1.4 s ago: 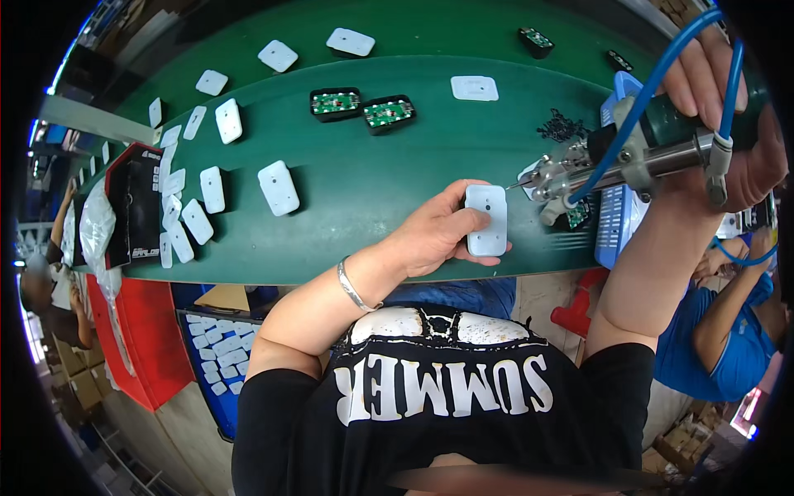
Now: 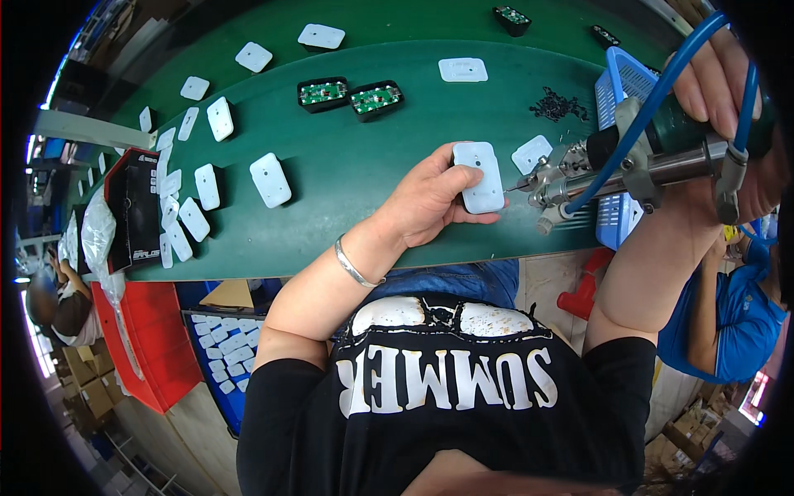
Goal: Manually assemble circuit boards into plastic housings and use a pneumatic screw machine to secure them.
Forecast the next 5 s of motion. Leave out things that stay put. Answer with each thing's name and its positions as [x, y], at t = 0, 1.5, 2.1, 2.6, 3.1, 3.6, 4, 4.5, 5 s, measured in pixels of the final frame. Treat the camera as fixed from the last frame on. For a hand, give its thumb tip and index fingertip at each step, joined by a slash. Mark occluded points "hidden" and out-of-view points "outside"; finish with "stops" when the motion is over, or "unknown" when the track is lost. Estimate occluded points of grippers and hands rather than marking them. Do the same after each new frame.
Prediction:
green pneumatic screwdriver: [658, 143] [643, 151] [687, 128] [718, 86] hidden hidden hidden hidden hidden
black housing with white cover: [478, 177] [495, 177] [403, 69] [375, 27] [365, 23] stops
black housing with circuit board: [511, 20] [511, 20] [511, 20] [511, 20] [532, 2] [521, 79] [500, 171] [489, 214] [510, 217]
left hand: [485, 171]/[492, 153] [498, 154]/[515, 154] [383, 52]/[387, 48] [369, 27]/[352, 26] [463, 22]/[489, 13] [427, 19]/[437, 0] [484, 202]/[477, 151] [490, 210]/[500, 179] [506, 210]/[513, 181]

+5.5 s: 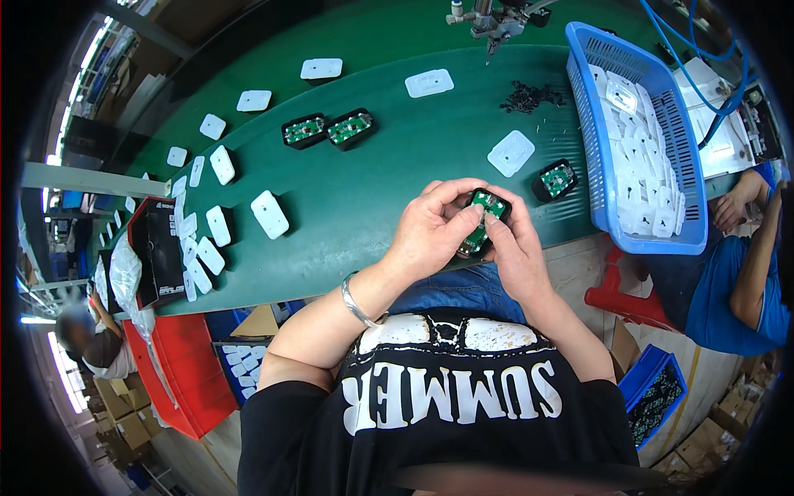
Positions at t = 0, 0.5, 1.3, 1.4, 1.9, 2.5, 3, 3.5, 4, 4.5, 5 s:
green pneumatic screwdriver: [499, 15] [499, 15] [499, 15] [499, 15] [499, 15] [499, 15] [499, 15] [499, 15] outside [617, 42] [546, 25]
black housing with circuit board: [481, 223] [487, 223] [584, 238] [611, 248] [558, 198] [545, 189] [573, 188] [603, 231] [478, 181] [431, 167] [434, 171]
left hand: [482, 211]/[488, 188] [480, 211]/[482, 189] [507, 232]/[511, 189] [518, 230]/[521, 189] [472, 191]/[464, 174] [492, 198]/[474, 180] [534, 196]/[493, 168] [540, 229]/[527, 193] [473, 181]/[466, 153] [439, 165]/[456, 147] [426, 182]/[434, 164]
right hand: [496, 219]/[491, 194] [492, 214]/[486, 191] [530, 225]/[540, 181] [546, 235]/[560, 183] [776, 169]/[774, 158] unknown

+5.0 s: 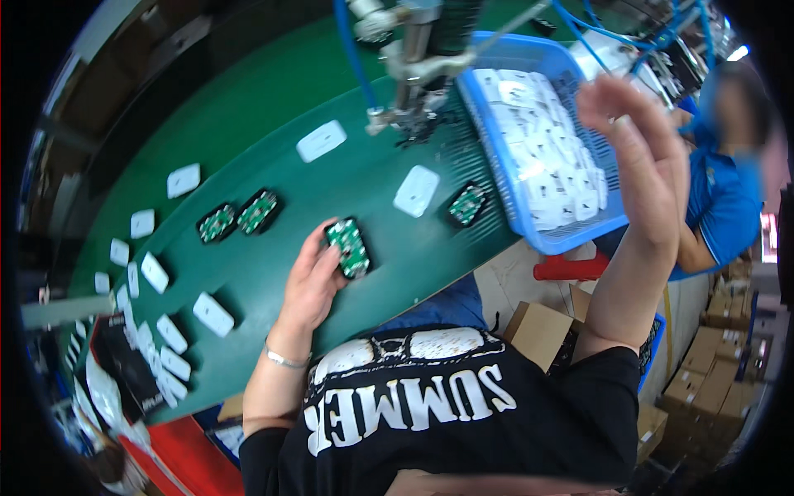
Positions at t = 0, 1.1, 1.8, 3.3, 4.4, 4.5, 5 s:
black housing with circuit board: [349, 248] [381, 258] [446, 291] [390, 228] [374, 244] [365, 242] [377, 248]
white plastic cover: hidden [517, 91] [488, 257] [408, 232] [391, 240] [378, 239] [385, 249]
left hand: [346, 248]/[350, 223] [375, 258]/[376, 231] [441, 277]/[465, 247] [414, 238]/[384, 196] [391, 256]/[361, 211] [384, 254]/[353, 210] [391, 270]/[360, 219]
right hand: [627, 124]/[608, 83] [526, 110]/[519, 80] [488, 276]/[500, 227] [477, 214]/[401, 200] [442, 261]/[399, 223] [417, 267]/[394, 227] [409, 237]/[388, 217]

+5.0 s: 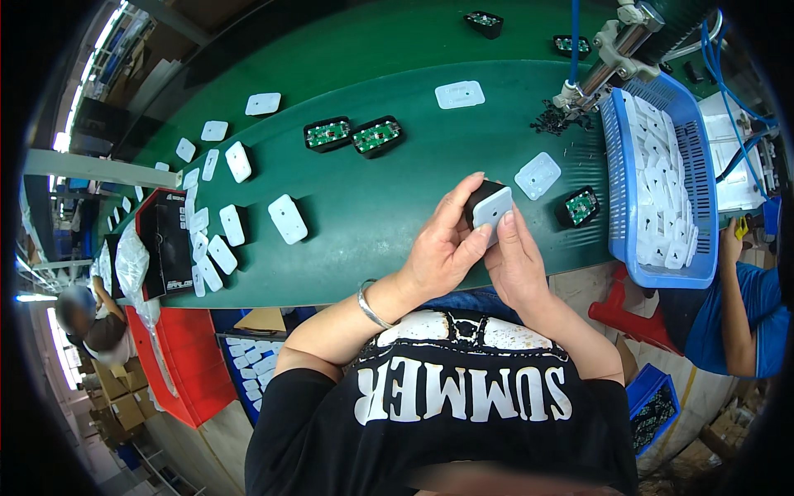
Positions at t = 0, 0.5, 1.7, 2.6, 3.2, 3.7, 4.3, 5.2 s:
green pneumatic screwdriver: [639, 40] [639, 40] [657, 84] [632, 112] [641, 143] [642, 141] [643, 145] [680, 144]
black housing with circuit board: [485, 210] [468, 214] [477, 204] [489, 207] [470, 193] [478, 191] [481, 199] [457, 169]
white plastic cover: [493, 213] [470, 214] [478, 202] [490, 207] [471, 193] [478, 189] [481, 199] [458, 168]
left hand: [494, 234]/[482, 174] [478, 220]/[469, 178] [485, 205]/[487, 175] [506, 210]/[506, 176] [468, 184]/[479, 165] [477, 179]/[489, 162] [480, 188]/[488, 172] [458, 157]/[458, 141]
right hand: [519, 211]/[500, 186] [490, 210]/[486, 191] unknown

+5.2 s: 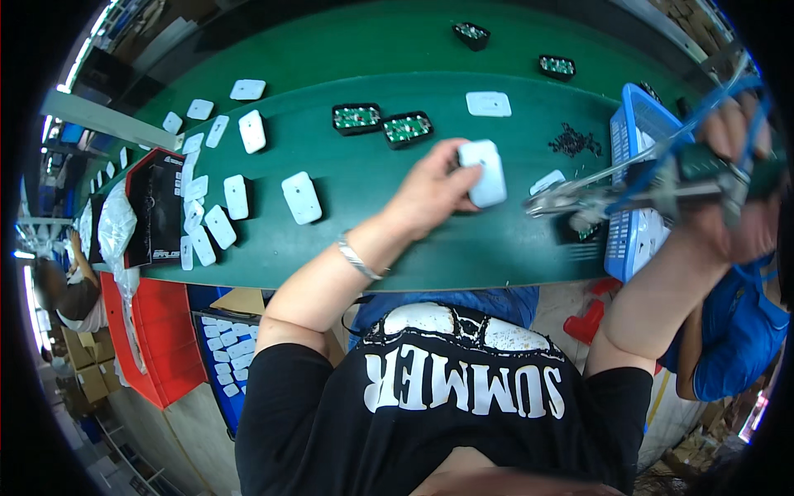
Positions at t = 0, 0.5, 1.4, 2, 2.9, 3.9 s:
green pneumatic screwdriver: [682, 180] [703, 121] [569, 61] stops
black housing with circuit board: [481, 174] [399, 49] [358, 49] [330, 50] stops
white plastic cover: [483, 172] [400, 47] [358, 48] [330, 50] stops
black housing with circuit board: [470, 35] [470, 35] [424, 52] [476, 229] [537, 274] [474, 219]
white plastic cover: hidden hidden hidden [622, 142] [563, 257] [518, 228]
left hand: [484, 162]/[482, 148] [407, 37]/[387, 25] [434, 62]/[428, 45] [480, 225]/[478, 218] [552, 286]/[565, 247] [458, 196]/[479, 193]

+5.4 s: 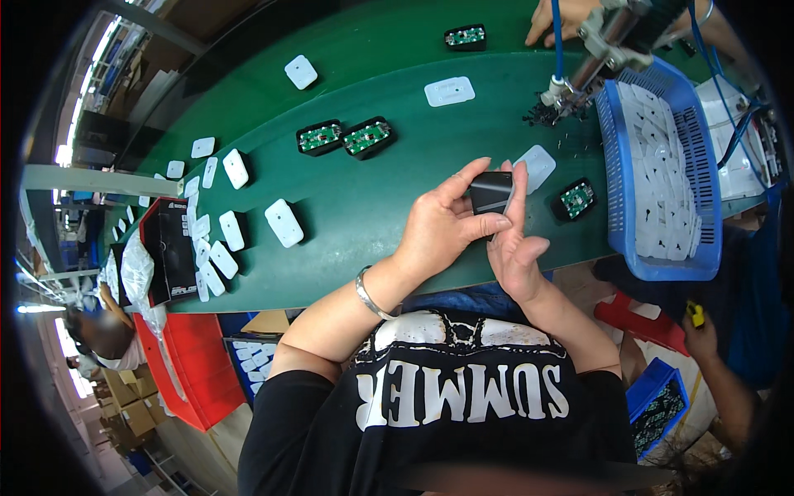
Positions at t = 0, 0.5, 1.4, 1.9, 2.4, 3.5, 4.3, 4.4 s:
green pneumatic screwdriver: [620, 40] outside [601, 102] [617, 108] [602, 98] [628, 135] [641, 136] [645, 146]
black housing with circuit board: [491, 195] [465, 194] [459, 223] [471, 222] [467, 206] [472, 187] [478, 193] [482, 194]
white plastic cover: [510, 198] [470, 193] [462, 223] [473, 222] [468, 206] [473, 187] [480, 192] [485, 194]
left hand: [509, 223]/[491, 166] [471, 196]/[463, 158] [459, 217]/[475, 194] [474, 213]/[490, 196] [471, 197]/[484, 180] [472, 181]/[483, 164] [470, 180]/[486, 169] [475, 181]/[490, 167]
right hand: [558, 246]/[524, 168] [526, 228]/[535, 146] unknown

